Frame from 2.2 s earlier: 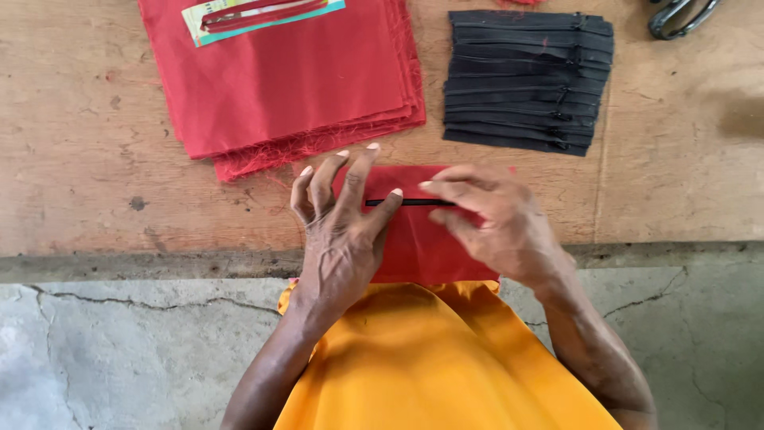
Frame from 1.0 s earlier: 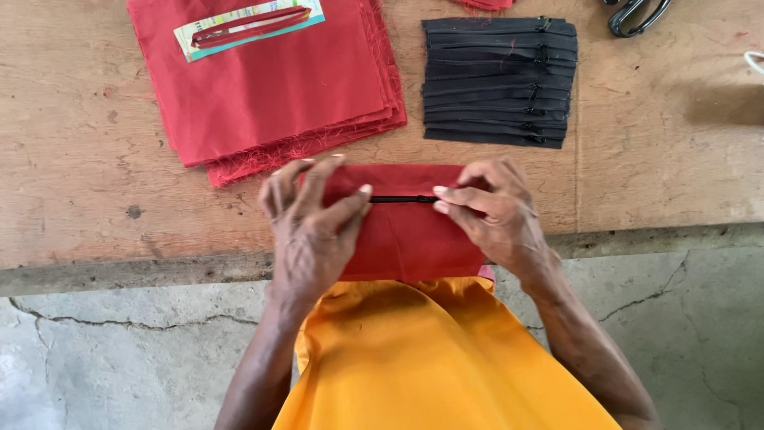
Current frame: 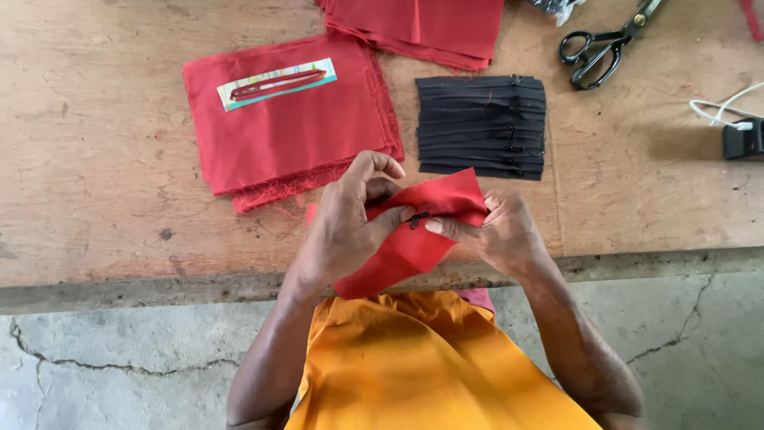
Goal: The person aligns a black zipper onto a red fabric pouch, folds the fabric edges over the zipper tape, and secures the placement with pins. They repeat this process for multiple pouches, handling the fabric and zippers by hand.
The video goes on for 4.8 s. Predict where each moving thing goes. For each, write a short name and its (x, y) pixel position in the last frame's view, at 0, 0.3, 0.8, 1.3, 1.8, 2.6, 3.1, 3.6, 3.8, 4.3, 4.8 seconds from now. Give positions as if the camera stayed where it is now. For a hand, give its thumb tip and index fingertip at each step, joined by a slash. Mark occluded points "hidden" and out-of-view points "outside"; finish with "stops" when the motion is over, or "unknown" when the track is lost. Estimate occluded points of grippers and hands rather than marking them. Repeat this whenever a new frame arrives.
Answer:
red fabric panel with black zipper attached: (403, 234) (412, 235) (419, 234) (417, 247) (473, 248) outside outside stops
left hand: (410, 211)/(395, 175) (413, 201)/(392, 177) (419, 202)/(394, 178) (433, 231)/(434, 192) (406, 235)/(406, 223) (450, 35)/outside (466, 49)/(470, 23) (465, 140)/(489, 128) (469, 147)/(484, 138) (470, 162)/(482, 141) (473, 148)/(474, 138)
right hand: (431, 227)/(431, 208) (432, 216)/(431, 194) (434, 215)/(435, 190) (430, 228)/(432, 213) (516, 223)/(515, 209) outside outside (508, 148)/(504, 136) (499, 166)/(500, 156) (509, 154)/(506, 151) (494, 172)/(494, 158)

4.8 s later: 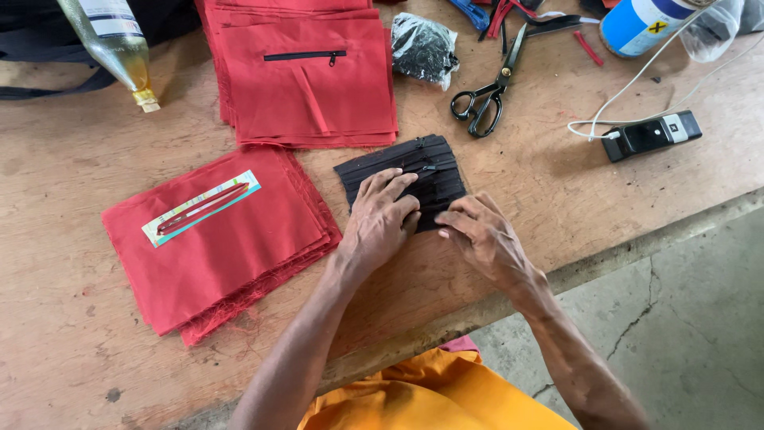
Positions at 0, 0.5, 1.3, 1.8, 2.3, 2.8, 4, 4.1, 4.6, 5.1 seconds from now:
black zipper: (426, 225) (421, 255) (411, 236) (391, 239) (398, 244) (374, 293) (369, 293) stops
left hand: (416, 215)/(414, 207) (418, 220)/(416, 209) (401, 249)/(394, 242) (422, 268)/(400, 249) (409, 268)/(400, 260) (373, 303)/(362, 299) (367, 297)/(363, 284) (364, 298)/(362, 285) (359, 305)/(358, 289) (365, 301)/(364, 287)
right hand: (442, 232)/(438, 220) (450, 269)/(457, 257) (430, 239)/(424, 203) (419, 250)/(409, 225) (429, 255)/(424, 239) (393, 285)/(392, 273) (396, 278)/(396, 265) (397, 276)/(395, 265) (405, 277)/(400, 266) (408, 277)/(401, 266)

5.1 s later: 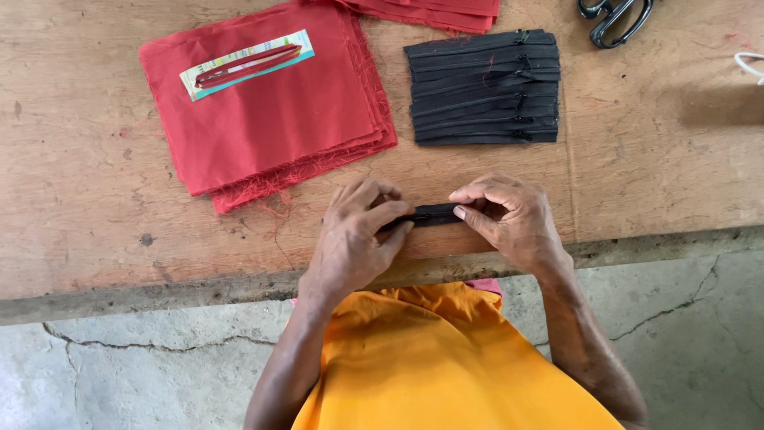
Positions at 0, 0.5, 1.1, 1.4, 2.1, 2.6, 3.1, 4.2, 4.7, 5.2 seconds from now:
red fabric panel with slit: (259, 99) (259, 99) (259, 99) (259, 99) (259, 99) (258, 124) (244, 129) (244, 125) (188, 116) (407, 165)
black zipper: (403, 217) (403, 216) (413, 236) stops
left hand: (406, 224)/(410, 209) (411, 223)/(414, 207) (380, 188)/(382, 166) (351, 161)/(347, 132) (327, 153)/(306, 106) (293, 125)/(290, 102) (296, 109)/(291, 107) (68, 145)/(85, 97) outside (303, 152)/(262, 144)
right hand: (457, 212)/(454, 198) (460, 209)/(456, 197) (438, 164)/(426, 150) (395, 122)/(384, 108) (370, 115)/(370, 103) (329, 111)/(340, 73) (301, 146)/(287, 130) (358, 116)/(338, 81) (313, 171)/(303, 127) (486, 146)/(497, 102)

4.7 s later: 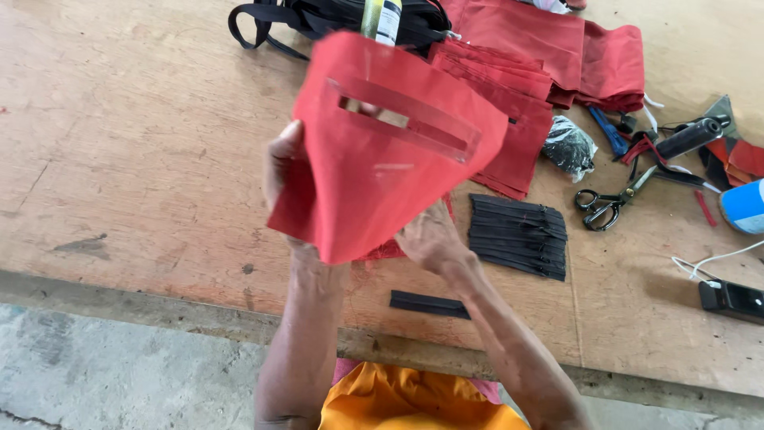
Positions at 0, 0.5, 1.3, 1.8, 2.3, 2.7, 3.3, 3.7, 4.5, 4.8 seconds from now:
red fabric panel with slit: (382, 155) (465, 223) (478, 339) (434, 334) (432, 336) stops
left hand: (289, 134)/(306, 116) (411, 198)/(394, 186) (436, 306)/(437, 293) (400, 303)/(401, 293) (389, 302)/(391, 294) (389, 303)/(391, 292) (393, 306)/(390, 298) (395, 301)/(380, 284) (396, 294)/(378, 278) (397, 294)/(379, 279)
right hand: (387, 224)/(387, 195) (518, 222)/(526, 200) (563, 326)/(571, 312) (504, 313)/(511, 307) (504, 317)/(506, 306) (499, 315)/(506, 306) stops

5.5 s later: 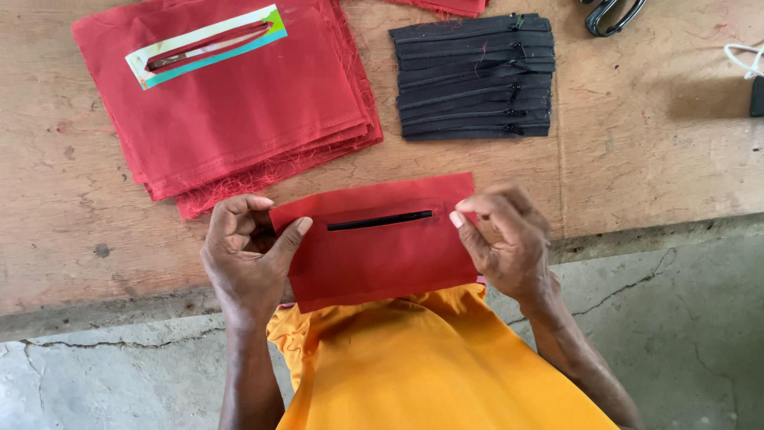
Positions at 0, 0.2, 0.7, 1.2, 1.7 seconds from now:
right hand: (453, 214)/(460, 211) (438, 220)/(439, 212) (432, 217)/(432, 210) (409, 220)/(407, 211) (413, 221)/(416, 210)

